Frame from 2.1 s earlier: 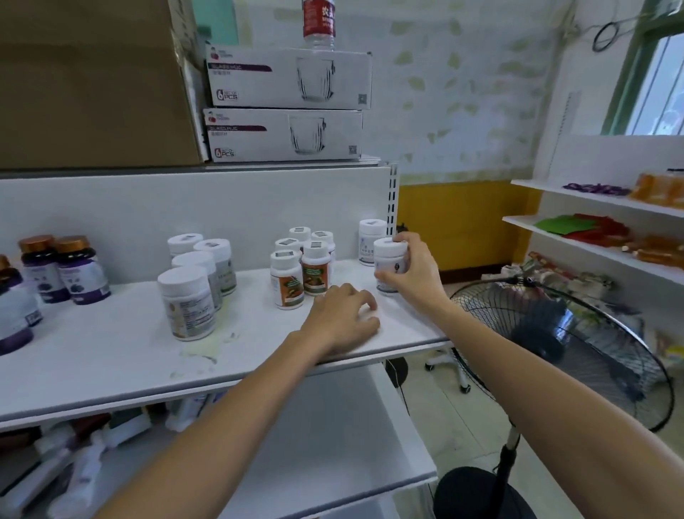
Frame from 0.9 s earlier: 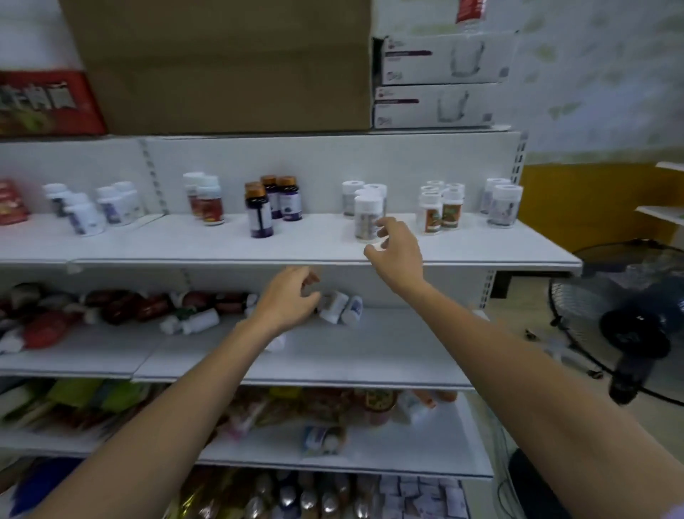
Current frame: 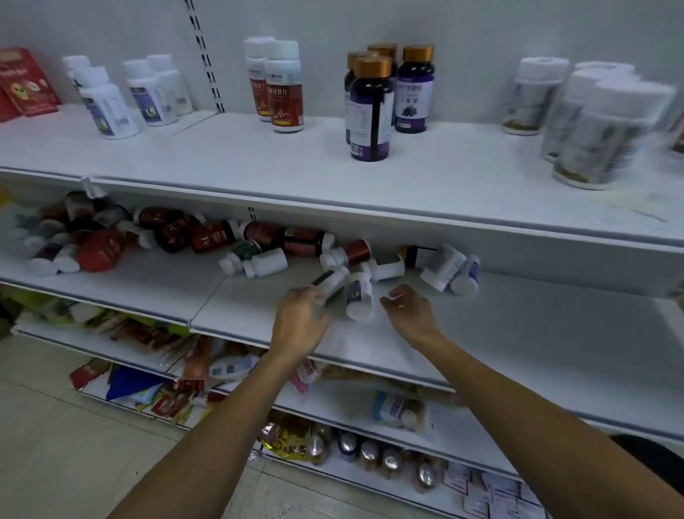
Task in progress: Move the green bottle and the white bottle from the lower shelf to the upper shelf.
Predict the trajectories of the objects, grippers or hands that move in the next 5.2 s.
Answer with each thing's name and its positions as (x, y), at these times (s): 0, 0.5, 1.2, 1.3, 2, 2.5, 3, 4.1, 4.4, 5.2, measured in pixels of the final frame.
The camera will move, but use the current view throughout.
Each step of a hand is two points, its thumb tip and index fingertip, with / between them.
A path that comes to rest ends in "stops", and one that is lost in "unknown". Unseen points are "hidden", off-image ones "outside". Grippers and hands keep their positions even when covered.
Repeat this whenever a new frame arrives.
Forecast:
green-label bottle: (330, 284) (330, 279) (247, 300) (220, 298) outside outside (2, 98) (50, 87) (78, 91) (101, 86)
white bottle with blue label: (359, 296) (362, 297) (323, 303) (308, 312) (126, 208) (30, 145) (116, 103) (135, 105) stops
left hand: (324, 310)/(318, 295) (336, 289)/(320, 270) (270, 312)/(268, 299) (244, 308)/(243, 301) (40, 260)/outside outside (35, 114)/(8, 100) (62, 111)/(52, 90) (88, 113)/(71, 92) (34, 119)/(39, 103)
right hand: (385, 295)/(390, 296) (348, 294)/(366, 285) (314, 295)/(326, 260) (299, 295)/(306, 262) (89, 188)/(149, 138) (5, 137)/(36, 90) (98, 113)/(123, 78) (30, 143)/(65, 137) (29, 142)/(63, 133) (28, 142)/(63, 130)

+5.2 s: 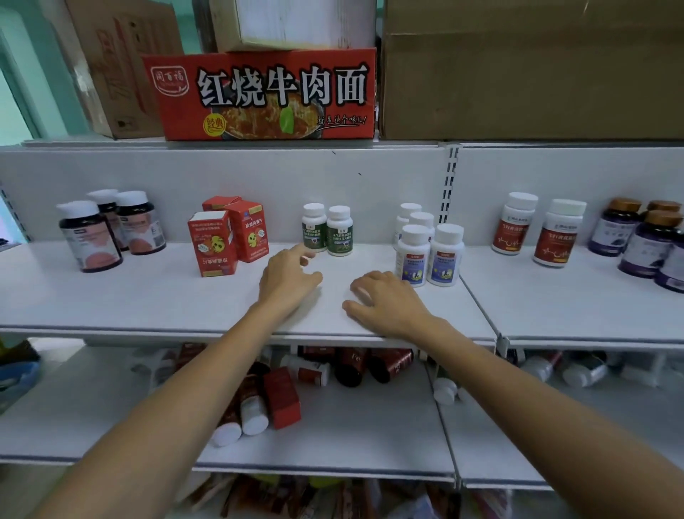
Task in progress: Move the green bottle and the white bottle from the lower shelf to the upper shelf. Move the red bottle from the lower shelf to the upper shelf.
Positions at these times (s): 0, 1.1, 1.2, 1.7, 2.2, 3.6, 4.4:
white bottle with red-brown label: (228, 424) (228, 424) (228, 424) (225, 412) (202, 417) outside (542, 249)
white bottle with red-brown label: (253, 407) (253, 407) (253, 407) (248, 394) (249, 402) outside (606, 260)
left hand: (319, 272)/(312, 254) (201, 473)/(199, 453) (203, 450)/(199, 436) (235, 410)/(223, 414) (207, 419)/(206, 426) outside (572, 254)/(536, 242)
right hand: (345, 300)/(351, 281) (283, 452)/(285, 426) (269, 433)/(272, 414) (238, 406)/(257, 386) (231, 404)/(265, 382) outside (612, 256)/(614, 231)

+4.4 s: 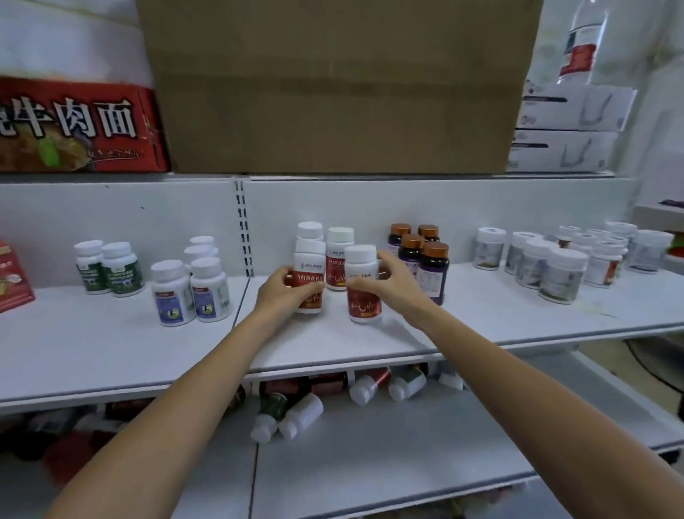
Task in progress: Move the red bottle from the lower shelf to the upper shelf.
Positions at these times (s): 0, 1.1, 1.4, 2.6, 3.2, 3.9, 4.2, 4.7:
white bottle with red-brown label: (362, 282) (346, 258) stops
dark Fe bottle with red label: (220, 402) (220, 402) (220, 402) (220, 402) (231, 398) (255, 410) (271, 459) outside
dark Fe bottle with red label: (329, 383) (329, 383) (329, 383) (329, 383) (325, 376) (311, 391) (331, 439) outside
left hand: (323, 280)/(305, 270) (313, 307)/(289, 291) (312, 334)/(300, 314) (242, 451)/(231, 432) (221, 415)/(208, 395) (276, 415)/(257, 410) (293, 466)/(270, 455) outside
right hand: (346, 280)/(358, 256) (345, 276)/(362, 252) (356, 297)/(364, 269) (326, 416)/(324, 405) (322, 374)/(329, 359) (292, 423)/(306, 381) (327, 451)/(338, 419) outside

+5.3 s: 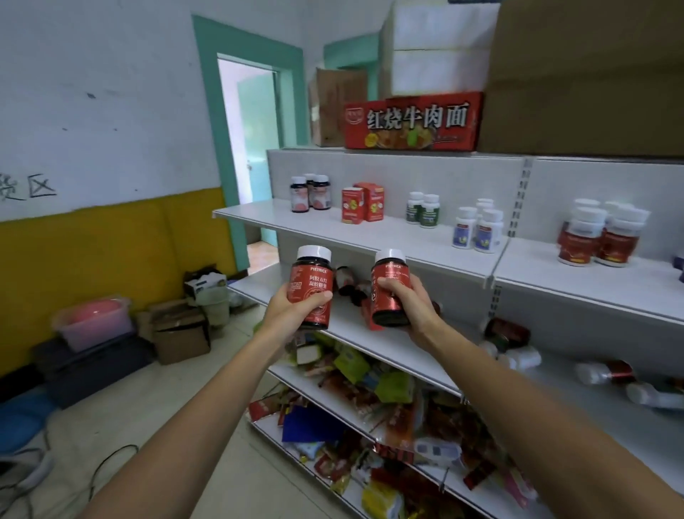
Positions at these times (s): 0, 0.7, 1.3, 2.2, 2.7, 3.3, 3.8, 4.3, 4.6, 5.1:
dark Fe bottle with red label: (310, 287) (319, 244) (541, 295) outside outside (384, 281) (263, 247) (231, 227) (234, 199) (244, 189)
dark Fe bottle with red label: (391, 288) (372, 246) (642, 336) outside outside (445, 287) (321, 263) (272, 227) (264, 201) (272, 192)
left hand: (330, 295)/(313, 284) (332, 245)/(322, 243) (561, 309)/(547, 299) outside outside (386, 282)/(379, 278) (271, 247)/(271, 246) (238, 226)/(234, 226) (240, 200)/(234, 198) (254, 193)/(247, 189)
right hand: (376, 282)/(388, 274) (368, 233)/(371, 239) (635, 311)/(643, 312) outside outside (440, 275)/(438, 272) (318, 246)/(312, 254) (260, 217)/(269, 217) (255, 191)/(262, 192) (260, 184)/(271, 187)

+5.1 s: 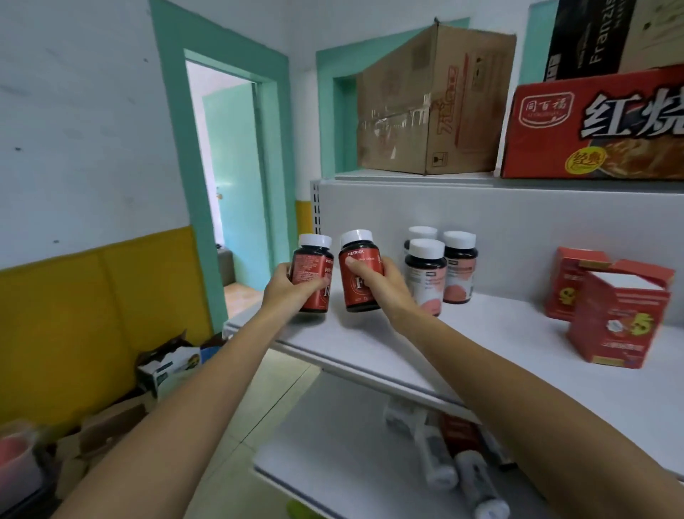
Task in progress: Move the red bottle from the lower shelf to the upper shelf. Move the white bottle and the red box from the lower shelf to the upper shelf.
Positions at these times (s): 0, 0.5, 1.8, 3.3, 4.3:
dark Fe bottle with red label: (311, 274) (328, 252) stops
dark Fe bottle with red label: (361, 271) (367, 255) (360, 251) stops
white jar with pale label: (480, 485) (480, 485) (480, 485) (474, 469) outside
left hand: (327, 279)/(306, 267) (332, 264)/(323, 247) outside/(593, 453) (508, 489)/(464, 468) outside
right hand: (347, 261)/(360, 261) (344, 256)/(374, 242) outside outside outside

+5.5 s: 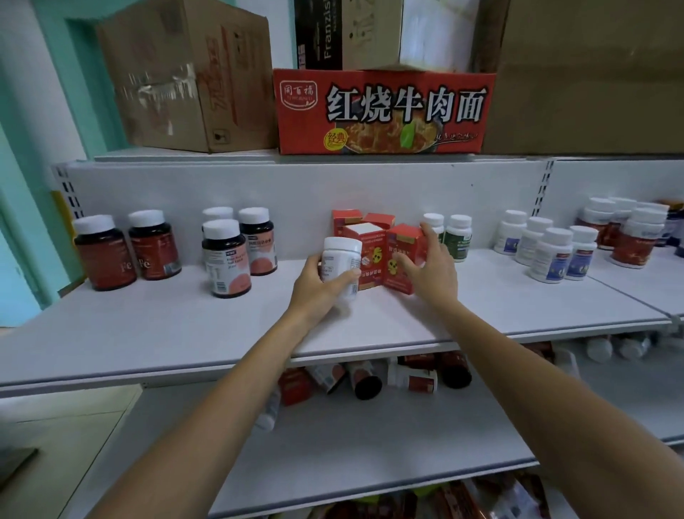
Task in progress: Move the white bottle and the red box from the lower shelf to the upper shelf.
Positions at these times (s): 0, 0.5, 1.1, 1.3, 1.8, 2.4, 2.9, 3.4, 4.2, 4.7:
white jar with pale label: (341, 266) (406, 247) outside outside outside outside outside outside outside outside
left hand: (357, 266)/(338, 256) (437, 266)/(396, 241) outside outside outside outside outside outside outside outside
right hand: (395, 251)/(422, 222) (439, 249)/(443, 234) outside outside outside outside outside outside outside outside

